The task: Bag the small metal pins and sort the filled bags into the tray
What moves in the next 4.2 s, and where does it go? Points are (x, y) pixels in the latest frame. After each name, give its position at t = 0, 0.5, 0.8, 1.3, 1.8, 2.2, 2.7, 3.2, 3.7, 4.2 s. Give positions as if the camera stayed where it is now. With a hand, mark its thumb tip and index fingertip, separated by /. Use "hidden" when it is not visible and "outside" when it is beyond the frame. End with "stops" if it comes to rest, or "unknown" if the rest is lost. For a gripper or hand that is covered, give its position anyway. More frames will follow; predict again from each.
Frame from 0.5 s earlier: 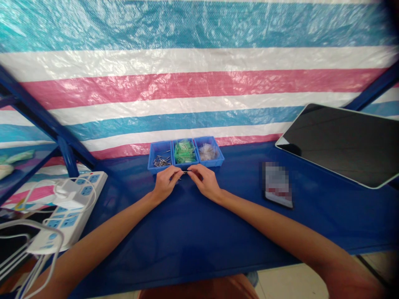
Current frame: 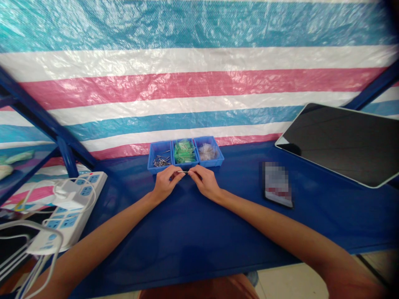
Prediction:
left hand: (184, 175)/(183, 174) (183, 175)/(183, 171) (182, 174)/(183, 171) (181, 174)/(181, 172) (179, 173)/(182, 168) (180, 174)/(187, 167) (178, 173)/(183, 167) (182, 174)/(184, 168) (181, 174)/(179, 183) (185, 177)/(183, 178)

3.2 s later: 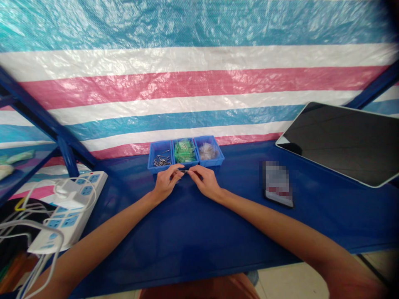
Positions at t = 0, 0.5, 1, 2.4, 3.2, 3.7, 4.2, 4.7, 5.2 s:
left hand: (182, 174)/(184, 168) (181, 173)/(179, 183) (185, 177)/(184, 178) (182, 174)/(185, 176) (185, 175)/(186, 174) (185, 175)/(185, 174) (183, 174)/(184, 177) (183, 175)/(183, 179) (183, 174)/(183, 174)

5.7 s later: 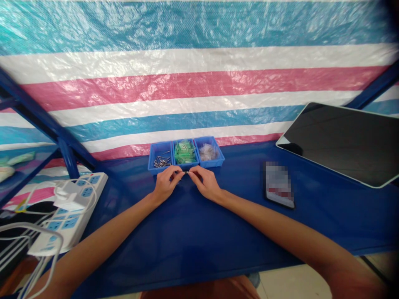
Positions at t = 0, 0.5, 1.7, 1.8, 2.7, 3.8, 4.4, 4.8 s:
small metal pins: (186, 173) (185, 173) (176, 175) (176, 175) (176, 175) (176, 175) hidden hidden
small clear plastic bag: hidden hidden (173, 183) (173, 183) (176, 188) (186, 172) stops
left hand: (183, 174)/(182, 174) (182, 175)/(182, 175) (167, 163)/(166, 157) (167, 164)/(167, 158) (168, 165)/(171, 165) (183, 174)/(184, 169) (184, 175)/(185, 174) (184, 176)/(184, 175)
right hand: (191, 174)/(189, 176) (188, 177)/(186, 176) (187, 179)/(183, 175) (186, 183)/(179, 178) (181, 200)/(175, 189) (193, 171)/(189, 173) stops

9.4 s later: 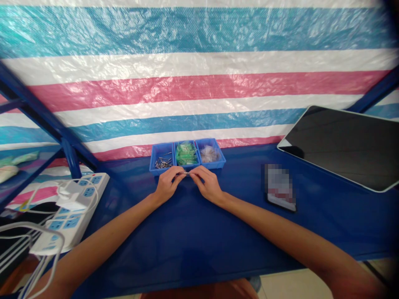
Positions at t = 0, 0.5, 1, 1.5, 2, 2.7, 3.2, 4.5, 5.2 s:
left hand: (184, 176)/(186, 174) (183, 175)/(185, 172) (180, 174)/(185, 170) (177, 172)/(181, 169) (177, 172)/(181, 171) (178, 172)/(183, 172) (184, 176)/(187, 173) stops
right hand: (193, 176)/(188, 176) (193, 176)/(188, 171) (190, 178)/(188, 177) (207, 151)/(204, 153) (192, 177)/(191, 173) (195, 175)/(196, 174) (193, 175)/(192, 176) stops

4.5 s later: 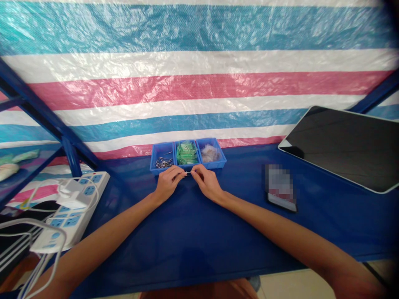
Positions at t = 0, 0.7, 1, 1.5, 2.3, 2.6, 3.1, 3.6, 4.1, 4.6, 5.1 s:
left hand: (185, 175)/(186, 176) (186, 176)/(187, 174) (184, 173)/(184, 176) (186, 176)/(186, 176) (185, 175)/(185, 174) (183, 174)/(184, 177) (182, 173)/(184, 168) (183, 173)/(185, 165) (180, 173)/(184, 168) (181, 174)/(185, 169) (184, 173)/(183, 174)

